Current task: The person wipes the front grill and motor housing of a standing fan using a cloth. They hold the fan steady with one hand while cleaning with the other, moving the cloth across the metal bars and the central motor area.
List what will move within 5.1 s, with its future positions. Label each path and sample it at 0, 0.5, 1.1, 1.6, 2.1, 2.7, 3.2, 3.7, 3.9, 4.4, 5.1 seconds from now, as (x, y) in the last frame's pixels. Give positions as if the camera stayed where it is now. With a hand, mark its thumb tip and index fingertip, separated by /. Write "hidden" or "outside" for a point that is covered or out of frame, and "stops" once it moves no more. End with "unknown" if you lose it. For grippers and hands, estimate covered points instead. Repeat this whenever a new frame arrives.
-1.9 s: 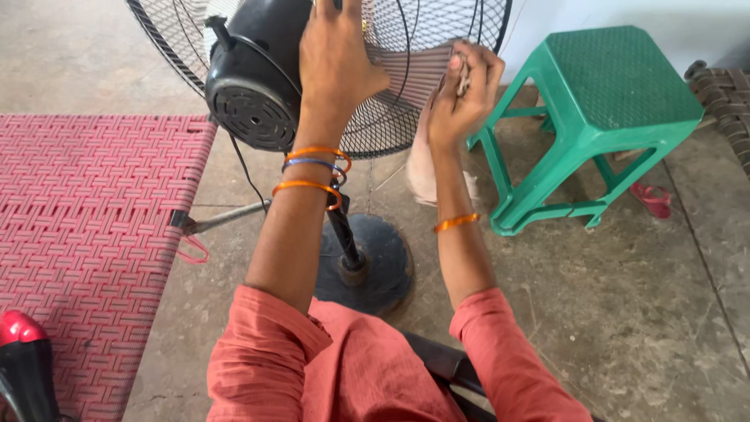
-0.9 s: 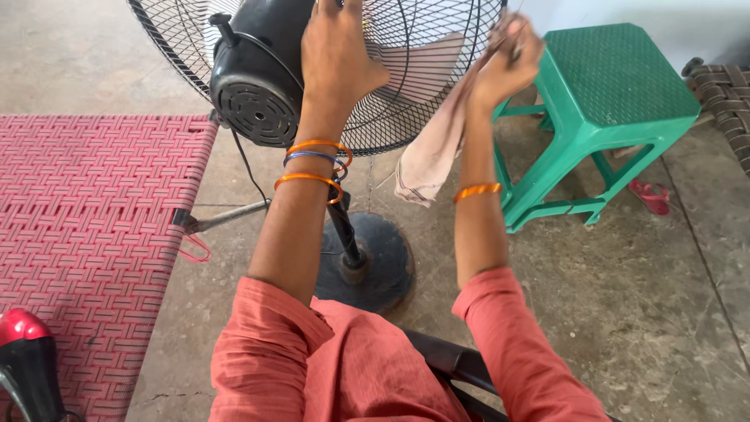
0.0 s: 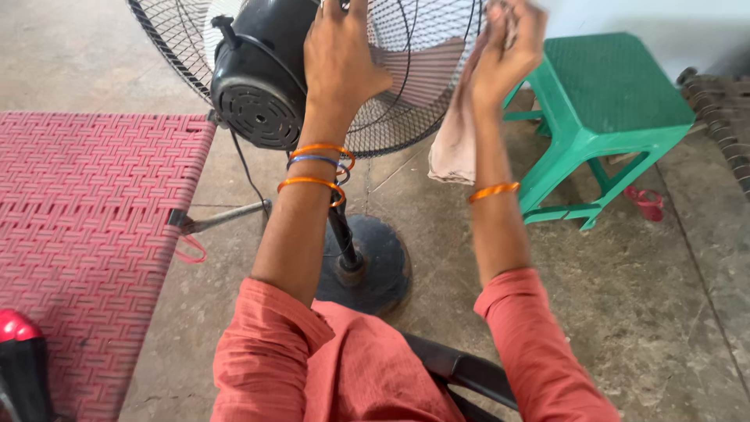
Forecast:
pale pink cleaning cloth: (459, 111) (460, 117) (465, 114) (469, 108) (466, 107) (444, 120) (422, 119) (406, 127) (419, 125) (415, 126) (424, 130)
right hand: (503, 12)/(511, 5) outside outside outside outside outside (465, 3)/outside (431, 9)/outside outside (471, 5)/outside (485, 7)/outside

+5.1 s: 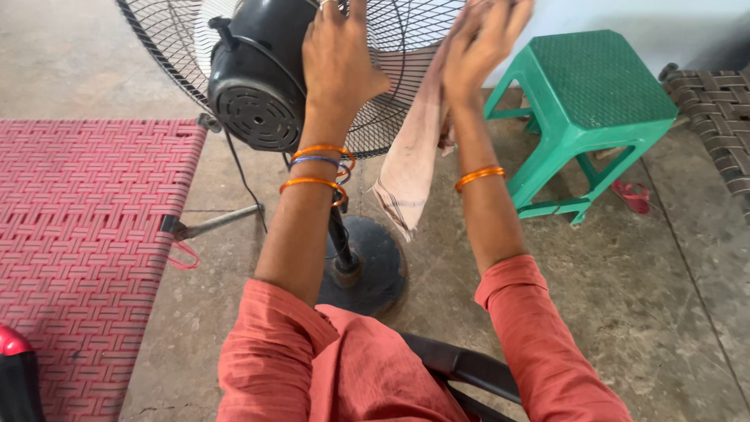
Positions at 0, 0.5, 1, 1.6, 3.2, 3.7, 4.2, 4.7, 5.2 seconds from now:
pale pink cleaning cloth: (420, 131) (406, 136) (369, 145) (358, 148) (402, 130) (412, 134) (397, 136) (412, 136) (408, 138)
left hand: (373, 72)/outside (371, 71)/outside (359, 5)/outside outside (366, 3)/(344, 4) (373, 6)/outside (385, 8)/outside (389, 9)/outside (392, 12)/outside
right hand: (476, 10)/outside (448, 26)/(450, 9) (355, 79)/(356, 51) (357, 64)/(355, 41) (445, 49)/(443, 29) (435, 56)/(432, 37) (412, 64)/(407, 45) (451, 60)/(448, 44) (452, 61)/(451, 46)

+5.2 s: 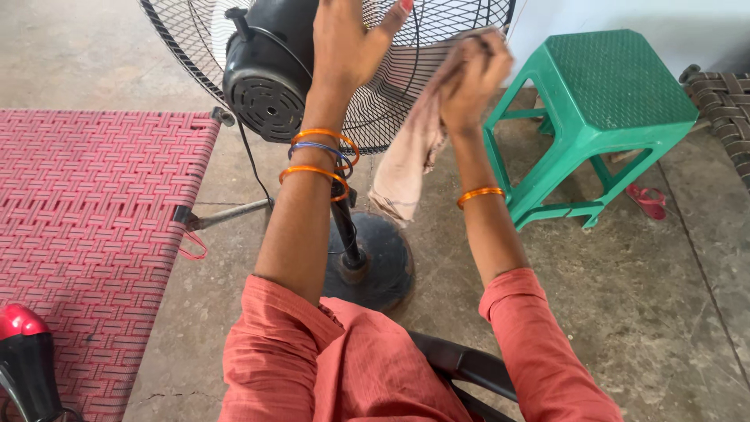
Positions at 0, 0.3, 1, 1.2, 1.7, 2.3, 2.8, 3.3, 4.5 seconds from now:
pale pink cleaning cloth: (418, 135) (429, 138) (408, 147) (397, 156) (420, 146) (376, 156) (380, 160) (376, 152) (381, 151)
left hand: (406, 6)/outside (414, 12)/outside (409, 32)/outside (407, 34)/outside (406, 39)/outside (417, 26)/outside (420, 9)/outside outside outside
right hand: (465, 58)/(465, 42) (506, 35)/(506, 26) (482, 54)/(485, 41) (431, 76)/(435, 53) (490, 65)/(488, 55) (369, 83)/(371, 66) (407, 70)/(418, 49) (384, 82)/(389, 72) (403, 83)/(402, 75)

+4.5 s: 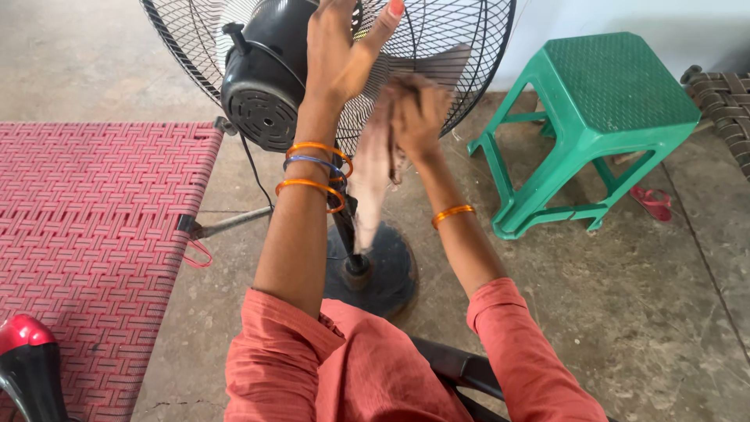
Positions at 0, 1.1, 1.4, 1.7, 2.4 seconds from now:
pale pink cleaning cloth: (376, 158) (419, 160) (409, 157) (382, 172) (404, 152)
right hand: (397, 90)/(395, 82) (488, 76)/(488, 71) (409, 87)/(412, 74) (358, 94)/(364, 77) (370, 104)/(366, 95)

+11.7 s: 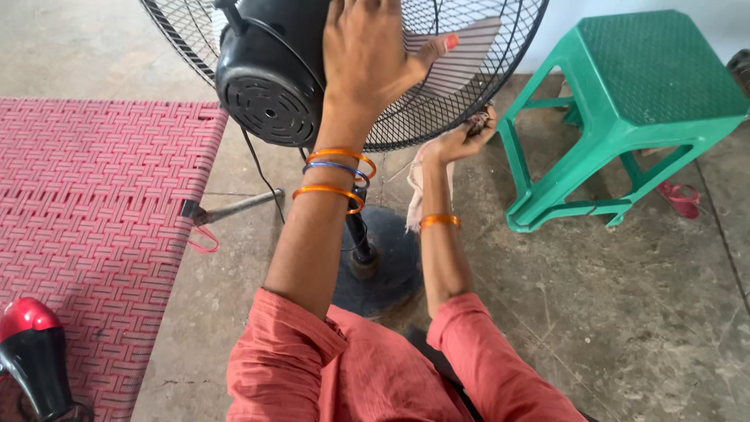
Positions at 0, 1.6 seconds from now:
pale pink cleaning cloth: (422, 173) (491, 91)
right hand: (470, 119)/(489, 107) outside

